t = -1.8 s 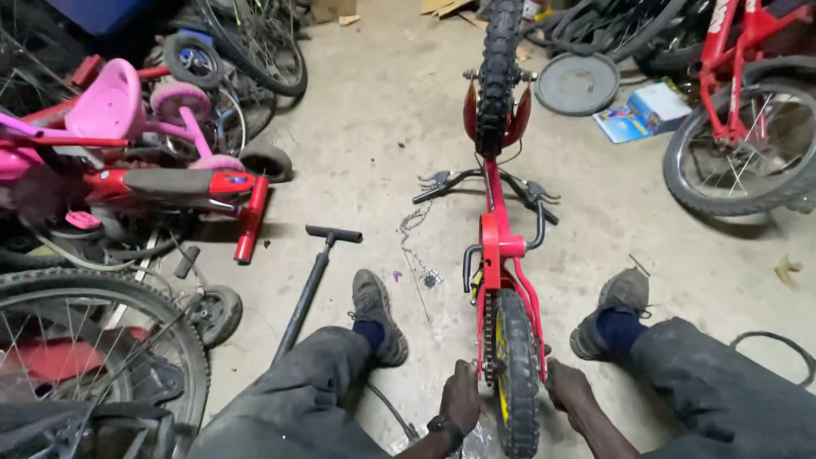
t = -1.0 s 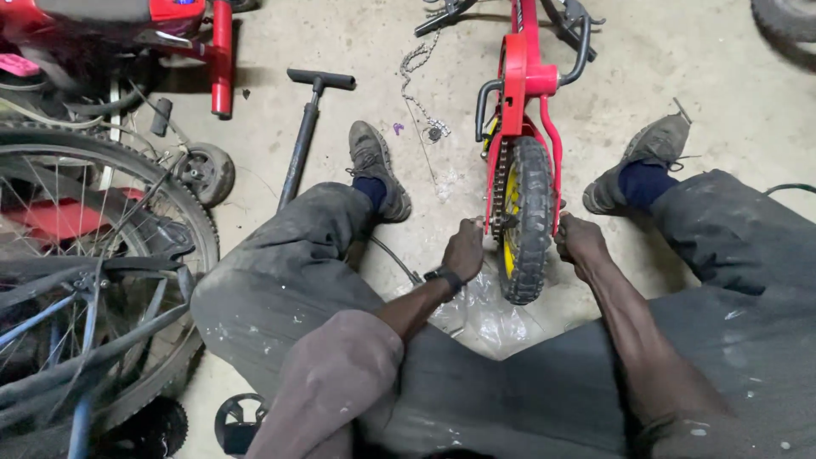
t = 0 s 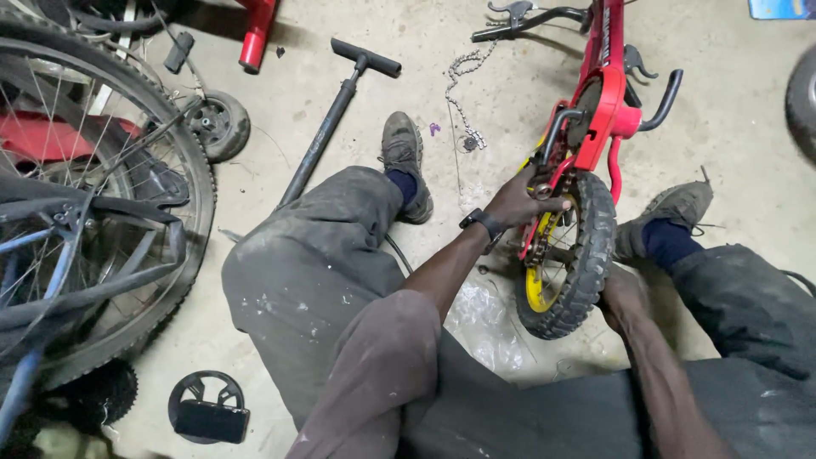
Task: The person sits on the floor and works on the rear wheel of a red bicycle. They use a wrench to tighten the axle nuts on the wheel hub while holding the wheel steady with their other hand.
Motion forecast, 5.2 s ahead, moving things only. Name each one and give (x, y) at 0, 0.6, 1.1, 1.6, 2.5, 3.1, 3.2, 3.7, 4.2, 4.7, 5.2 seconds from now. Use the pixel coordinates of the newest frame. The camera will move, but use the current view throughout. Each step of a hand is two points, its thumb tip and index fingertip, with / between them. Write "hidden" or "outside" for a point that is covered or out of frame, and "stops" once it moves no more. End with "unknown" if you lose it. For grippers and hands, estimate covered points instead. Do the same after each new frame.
small red bicycle with yellow rim: (607, 121) (605, 119) (591, 119) (589, 117) (588, 114) (582, 114) (583, 114) (589, 118) stops
L-shaped metal socket wrench: hidden hidden (448, 278) (450, 296) (472, 315) (465, 300) (462, 298) (469, 303) (468, 287) (489, 324) (455, 294)
left hand: (570, 206)/(554, 171) (565, 201)/(545, 176) (494, 213)/(491, 235) (491, 234)/(493, 247) (498, 256)/(498, 244) (491, 228)/(492, 248) (498, 230)/(496, 250) (502, 235)/(503, 254) (508, 235)/(503, 249) (511, 241)/(501, 254) (505, 240)/(503, 248)

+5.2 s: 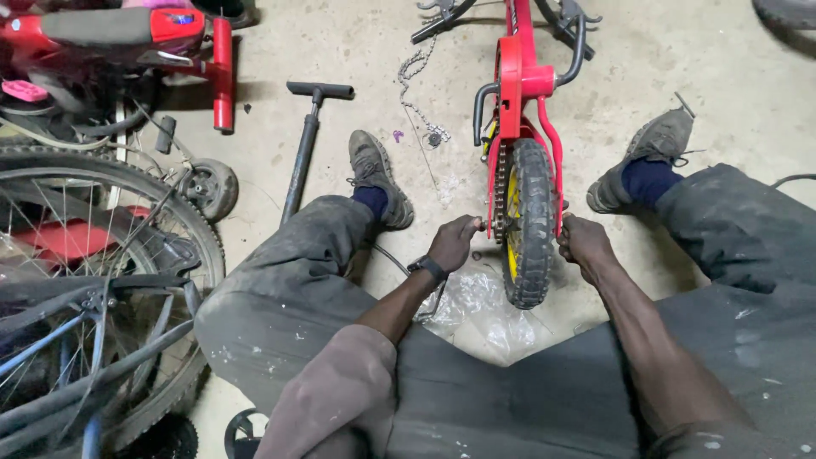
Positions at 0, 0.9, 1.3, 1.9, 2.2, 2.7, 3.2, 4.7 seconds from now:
L-shaped metal socket wrench: (444, 280) (467, 297) (442, 288) (458, 267) (465, 296) (455, 281) (462, 278) (464, 279)

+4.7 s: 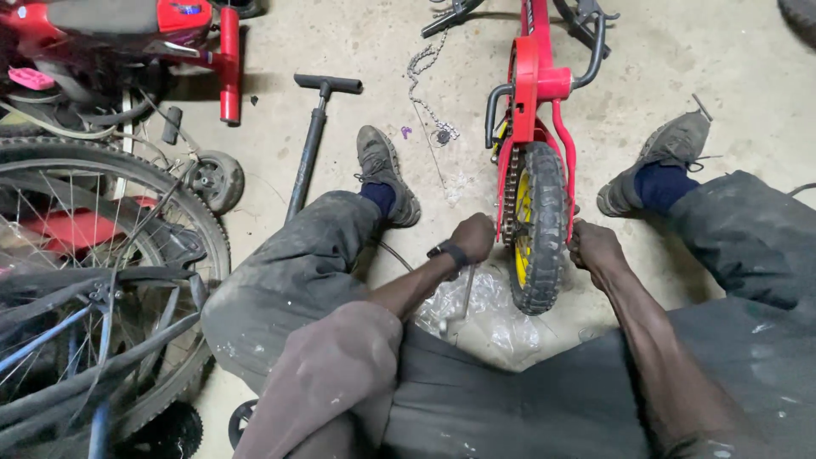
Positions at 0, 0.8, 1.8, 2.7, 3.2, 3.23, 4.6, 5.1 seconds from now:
L-shaped metal socket wrench: (469, 280) (466, 281) (472, 293) (452, 265) (491, 258) (492, 259) (459, 289) (467, 237)
left hand: (490, 230)/(483, 235) (488, 226)/(492, 232) (497, 236)/(497, 221) (490, 221)/(493, 236) (499, 227)/(504, 237) (498, 227)/(504, 239) (484, 237)/(490, 227) (494, 231)/(490, 235)

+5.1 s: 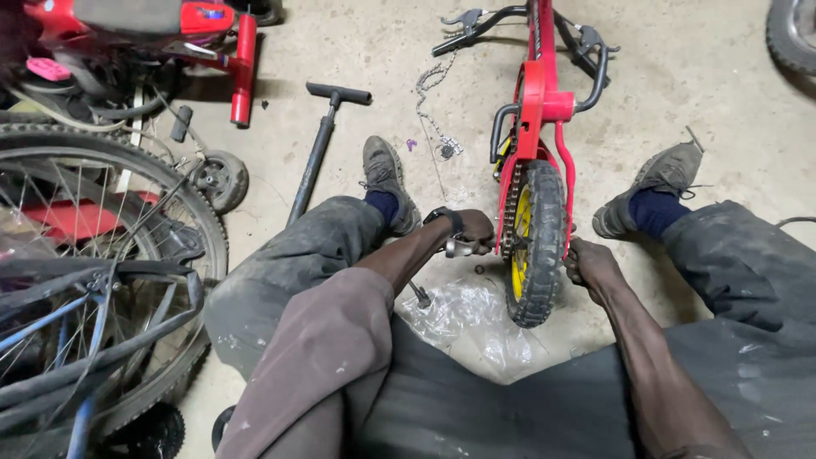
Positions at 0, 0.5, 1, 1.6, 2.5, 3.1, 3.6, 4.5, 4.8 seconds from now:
small red bicycle with yellow rim: (544, 108) (554, 102) (540, 106) (539, 115) (525, 119) (528, 114) (538, 101) (547, 107) (547, 108)
L-shaped metal socket wrench: (464, 246) (470, 309) (465, 294) (446, 279) (458, 250) (471, 242) (484, 234) (450, 241) (468, 242)
left hand: (491, 242)/(486, 245) (494, 246)/(494, 230) (482, 245)/(488, 237) (476, 246)/(487, 255) (486, 247)/(477, 252) (492, 250)/(484, 241) (483, 235)/(483, 230) (493, 233)/(491, 248) (499, 232)/(496, 247)
right hand: (569, 236)/(571, 253) (572, 239)/(575, 252) (566, 233)/(563, 253) (570, 245)/(565, 267) (560, 239)/(556, 259) (563, 234)/(557, 255) (572, 225)/(568, 248) (579, 239)/(576, 259) (578, 237)/(576, 258)

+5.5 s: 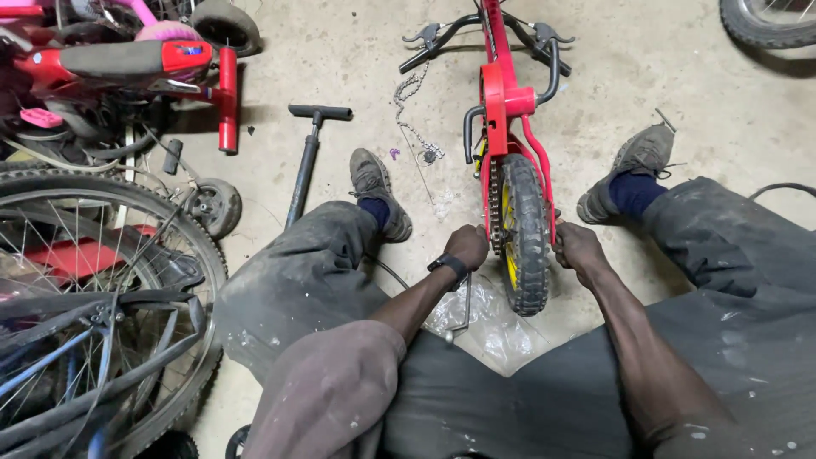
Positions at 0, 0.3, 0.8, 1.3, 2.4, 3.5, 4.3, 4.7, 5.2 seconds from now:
L-shaped metal socket wrench: (468, 291) (466, 292) (461, 284) (452, 283) (610, 213) (595, 279) (586, 288) (603, 299) (585, 299)
flat open-end spanner: hidden hidden (565, 342) hidden (585, 344) stops
left hand: (479, 225)/(479, 245) (481, 225)/(476, 242) (481, 223)/(476, 239) (474, 227)/(479, 243) (460, 165)/(462, 163) (466, 167)/(485, 174) (486, 162)/(493, 165) (488, 165)/(492, 170) (477, 185)/(480, 205)
right hand: (555, 222)/(554, 242) (557, 220)/(559, 236) (554, 318)/(563, 313) (578, 251)/(572, 254) (591, 196)/(578, 181) (579, 235)/(572, 228) (570, 233)/(565, 232) (569, 231)/(566, 243) (567, 235)/(557, 237)

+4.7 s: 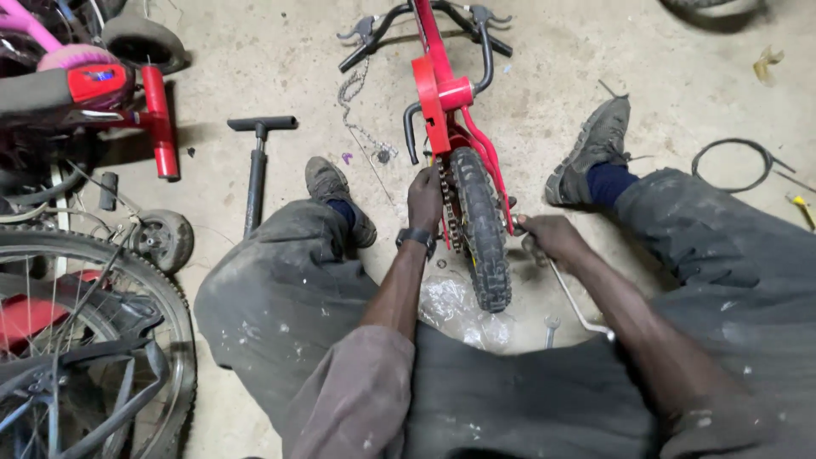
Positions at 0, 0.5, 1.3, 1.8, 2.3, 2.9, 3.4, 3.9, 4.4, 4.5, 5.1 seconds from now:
L-shaped metal socket wrench: (561, 283) (544, 286) (546, 289) (552, 282) (545, 289) (536, 268) (535, 280) (541, 283) (547, 281) stops
left hand: (435, 164)/(441, 168) (430, 185)/(437, 203) (434, 160)/(444, 167) (443, 157)/(452, 163) (444, 160)/(451, 169) (439, 157)/(445, 167) (439, 160)/(448, 167) (438, 159)/(447, 163) (433, 160)/(444, 165) (433, 159)/(444, 165) (445, 189)/(447, 180)

